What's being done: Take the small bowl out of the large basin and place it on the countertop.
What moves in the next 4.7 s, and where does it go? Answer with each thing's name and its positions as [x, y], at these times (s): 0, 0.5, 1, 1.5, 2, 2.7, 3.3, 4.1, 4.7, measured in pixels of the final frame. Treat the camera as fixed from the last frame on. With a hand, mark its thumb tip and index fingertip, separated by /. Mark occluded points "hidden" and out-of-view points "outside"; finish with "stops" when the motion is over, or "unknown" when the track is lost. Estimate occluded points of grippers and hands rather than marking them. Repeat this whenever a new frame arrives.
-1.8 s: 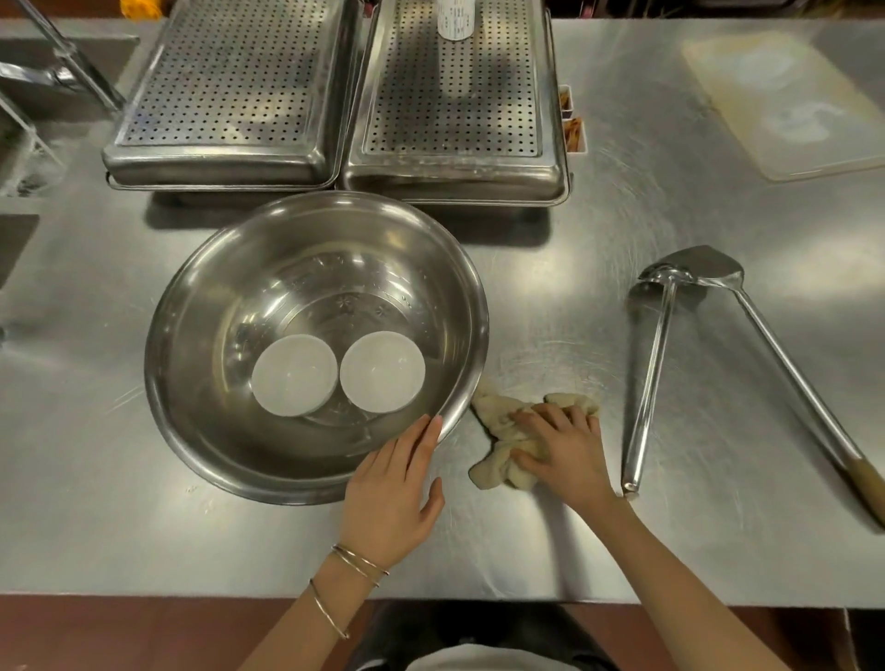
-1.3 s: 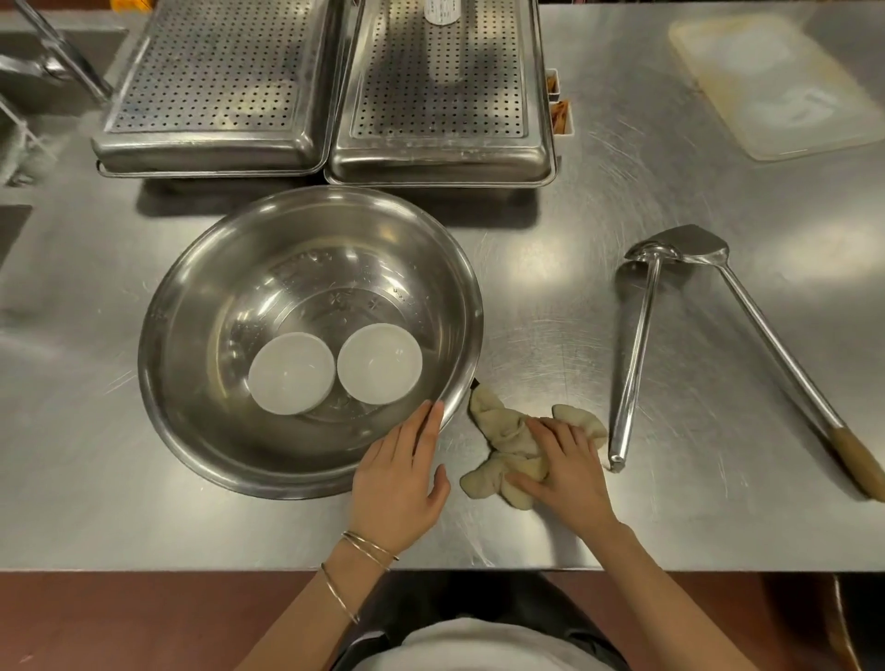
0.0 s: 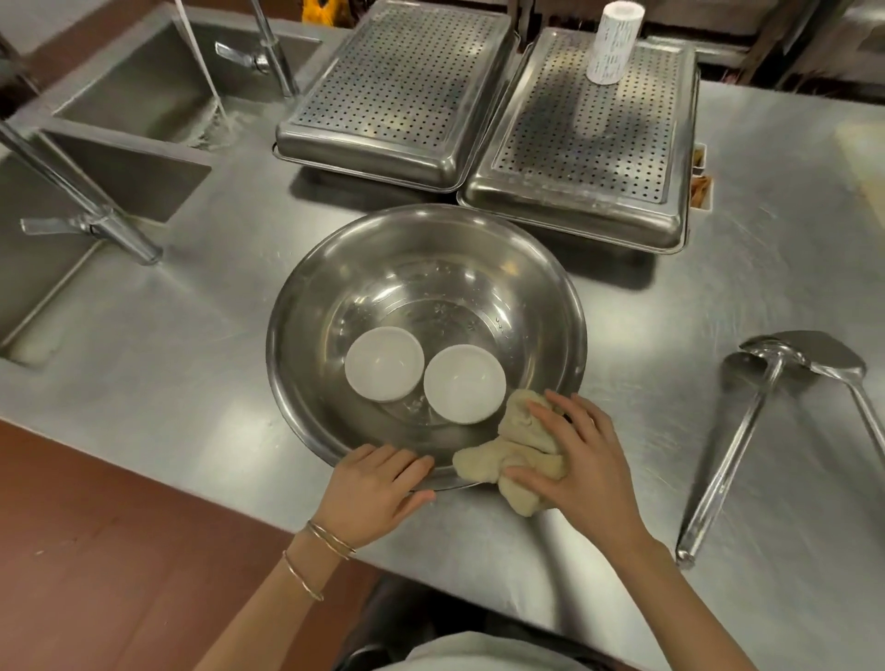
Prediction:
large steel basin: [426, 346] [389, 312] [362, 308] [351, 297] [379, 298] [442, 323] [419, 312] [343, 291] [387, 309]
small white bowl: [465, 383] [465, 383] [465, 383] [464, 379] [526, 349] [623, 398] [612, 353] stops
small white bowl: [384, 364] [384, 364] [384, 364] [384, 364] [384, 364] [384, 364] [384, 364] [392, 349] [610, 407]
beige rag: [517, 452] [577, 507] [549, 517] stops
left hand: [436, 484]/[428, 458] [420, 467]/[417, 444] [405, 470]/[410, 448] [406, 469]/[408, 451] [451, 485]/[472, 445] [513, 459]/[523, 415] [455, 477]/[467, 446] [396, 465]/[381, 448] [491, 475]/[511, 423]
right hand: [508, 464]/[525, 405] [561, 508]/[590, 484] [504, 422]/[526, 397] [487, 372]/[487, 343] [566, 355]/[570, 320] [651, 425]/[665, 405] [578, 361]/[591, 335] [419, 352]/[426, 326] [644, 441]/[656, 403]

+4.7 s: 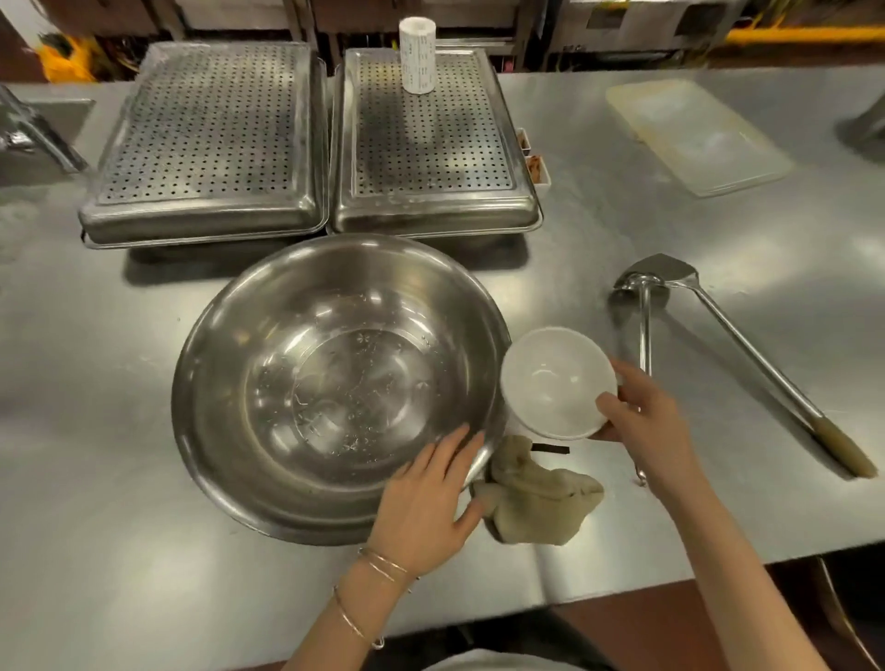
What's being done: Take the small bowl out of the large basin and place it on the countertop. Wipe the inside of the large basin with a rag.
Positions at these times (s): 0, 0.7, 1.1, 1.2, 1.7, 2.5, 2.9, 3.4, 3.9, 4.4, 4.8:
large steel basin: [342, 389] [358, 386] [360, 385] [361, 384] [367, 385] [361, 409] [341, 441] [341, 435] [345, 441] [341, 443] [350, 430]
small white bowl: [557, 383] [581, 430] [565, 386] [563, 375] stops
beige rag: [536, 498] [536, 498] [536, 498] [536, 498] [526, 492] [515, 465] [354, 394] [361, 397] [343, 359] [307, 437] [301, 440]
left hand: [484, 492]/[480, 434] [489, 456]/[483, 413] [490, 456]/[484, 411] [490, 456]/[484, 411] [490, 467]/[483, 423] [393, 567]/[387, 531] [218, 517]/[238, 494] [198, 458]/[160, 392] [183, 441]/[156, 385] [189, 424]/[160, 379] [191, 428]/[163, 381]
right hand: [594, 401]/[589, 364] [612, 444]/[614, 418] [593, 407]/[598, 383] [587, 393]/[600, 375] [505, 520]/[505, 451] [517, 496]/[495, 435] [331, 396]/[338, 360] [309, 421]/[324, 379] [296, 356]/[311, 335] [282, 448]/[276, 421] [235, 452]/[259, 417]

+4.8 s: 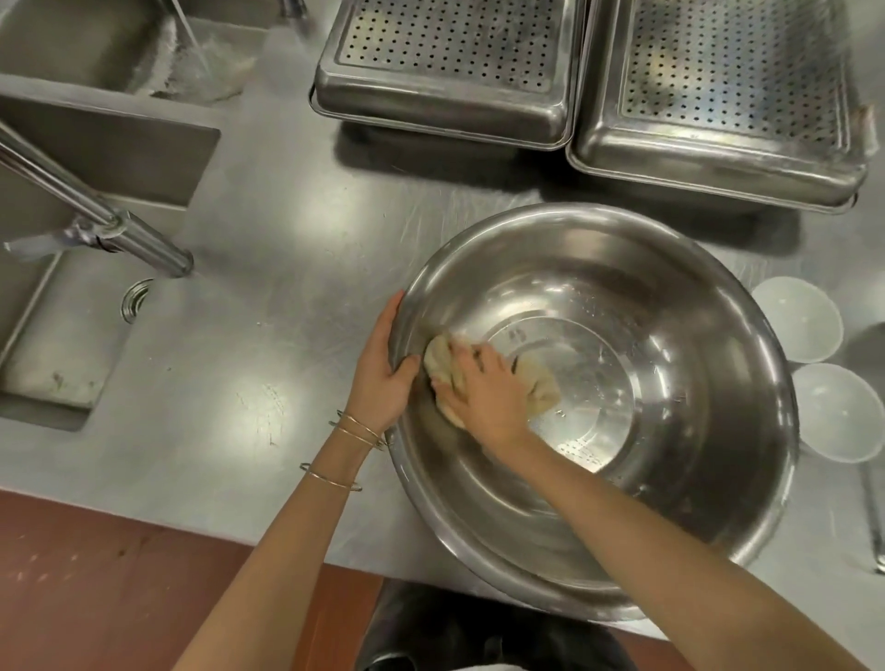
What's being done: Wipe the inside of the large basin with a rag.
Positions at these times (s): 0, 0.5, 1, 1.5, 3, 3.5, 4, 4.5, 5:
large steel basin: [592, 411] [595, 415] [596, 422] [594, 409] [594, 422] [597, 417] [597, 405] [595, 412] [599, 442]
beige rag: [484, 382] [521, 336] [503, 337] [486, 437] [554, 383] [561, 422] [473, 526] [511, 530] [539, 535]
left hand: [418, 350]/[399, 291] [420, 345]/[410, 282] [395, 342]/[397, 312] [399, 320]/[397, 292] [414, 392]/[390, 327] [417, 375]/[397, 310] [417, 367]/[394, 307] [425, 428]/[391, 359] [433, 355]/[425, 289]
right hand: [437, 381]/[456, 349] [479, 331]/[510, 307] [490, 313]/[503, 285] [458, 424]/[446, 397] [520, 368]/[518, 350] [542, 436]/[528, 413] [421, 524]/[412, 475] [462, 489]/[453, 453] [502, 510]/[486, 487]

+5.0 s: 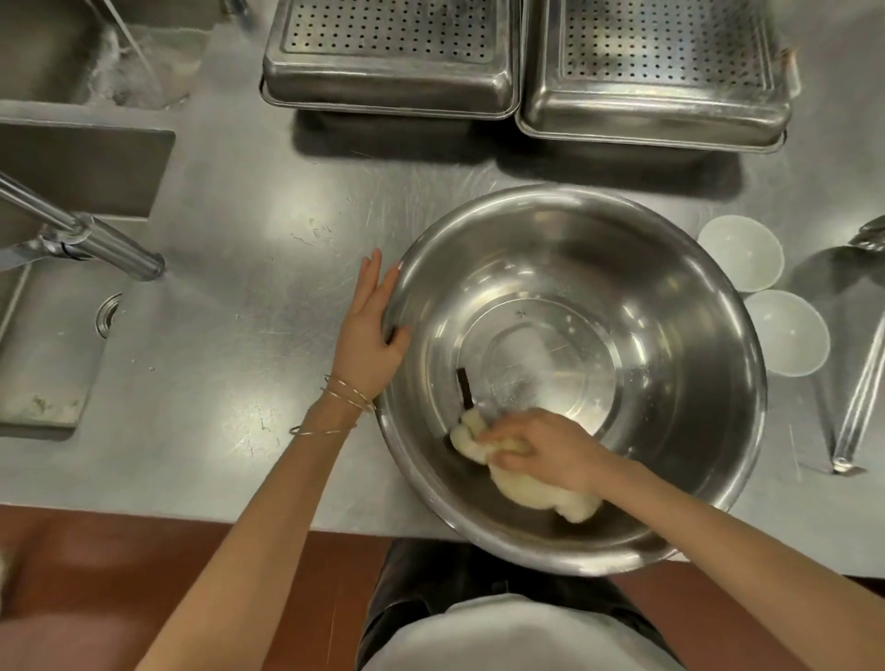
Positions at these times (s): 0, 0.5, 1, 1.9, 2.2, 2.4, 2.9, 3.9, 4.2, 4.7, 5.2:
large steel basin: [570, 379] [577, 382] [577, 383] [568, 371] [560, 350] [558, 352] [559, 361] [579, 384] [579, 381] [582, 373] [575, 386]
beige rag: [523, 470] [514, 386] [491, 413] [563, 462] [531, 525] [637, 533] [554, 483] [569, 375] [486, 409] [606, 383] [522, 467]
left hand: [408, 319]/[393, 256] [395, 388]/[393, 320] [392, 365]/[394, 298] [431, 438]/[425, 441] [438, 426]/[431, 430] [426, 412]/[427, 414] [505, 520]/[465, 477] [419, 419]/[418, 425] [419, 414]/[420, 420] [415, 383]/[424, 378] [418, 428]/[413, 432]
right hand: [488, 455]/[472, 439] [503, 384]/[497, 367] [473, 430]/[458, 410] [533, 456]/[510, 439] [475, 490]/[461, 457] [590, 489]/[566, 464] [501, 463]/[495, 445] [548, 372]/[553, 353] [459, 428]/[451, 394] [573, 382]/[563, 357] [513, 490]/[487, 464]

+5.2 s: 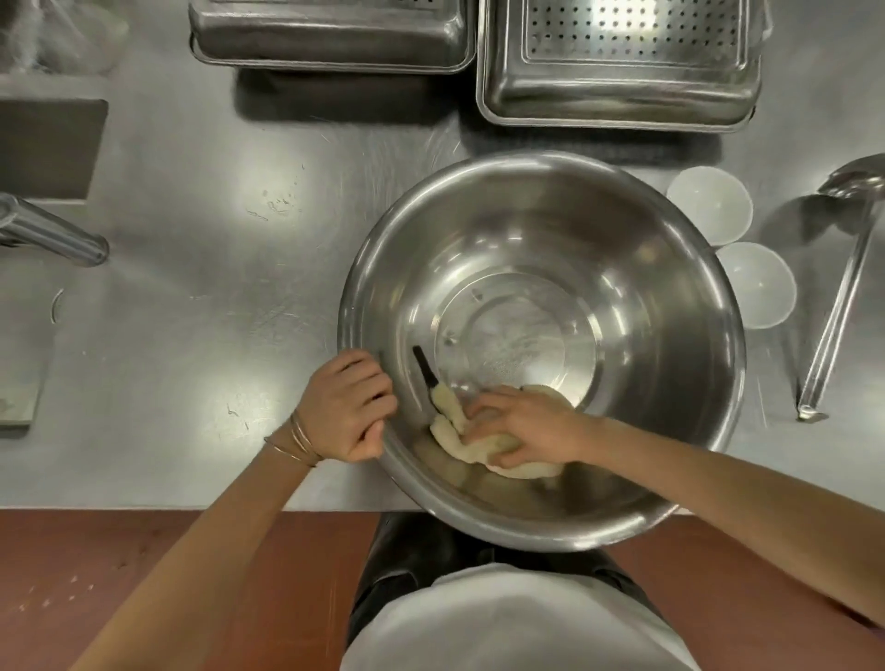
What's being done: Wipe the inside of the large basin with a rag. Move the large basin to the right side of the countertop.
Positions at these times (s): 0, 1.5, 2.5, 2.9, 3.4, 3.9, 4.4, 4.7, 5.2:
large steel basin: [542, 350] [530, 325] [523, 328] [517, 320] [466, 327] [469, 326] [465, 323] [468, 334] [532, 391]
beige rag: [495, 434] [607, 322] [669, 420] [713, 404] [639, 445] [653, 428] stops
left hand: [384, 402]/[380, 406] [471, 459]/[428, 446] [499, 469]/[478, 445] [444, 480]/[484, 462] [445, 507]/[450, 472] [348, 316]/[325, 263] [305, 300]/[273, 240] [300, 306]/[278, 248] [362, 308]/[357, 240]
right hand: [487, 457]/[460, 434] [605, 317]/[585, 292] [646, 414]/[644, 386] [704, 388]/[700, 358] [651, 379]/[644, 360] [605, 301]/[647, 238] [618, 314]/[648, 252] [633, 339]/[670, 287] [731, 446]/[781, 400]

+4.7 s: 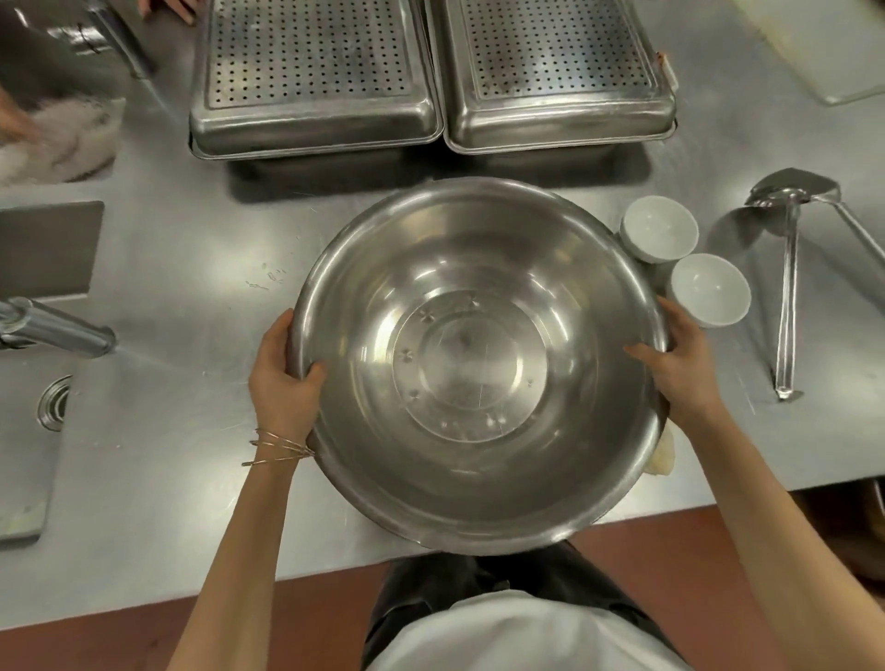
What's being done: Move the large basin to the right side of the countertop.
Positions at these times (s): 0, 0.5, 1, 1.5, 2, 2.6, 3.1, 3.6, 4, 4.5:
large steel basin: [478, 365] [553, 409] [828, 531] outside outside outside outside outside outside outside
left hand: [319, 363]/[293, 312] [381, 355]/[371, 295] [637, 408]/[654, 342] outside outside outside outside outside outside outside
right hand: [624, 347]/[646, 298] [729, 428]/[761, 379] outside outside outside outside outside outside outside outside

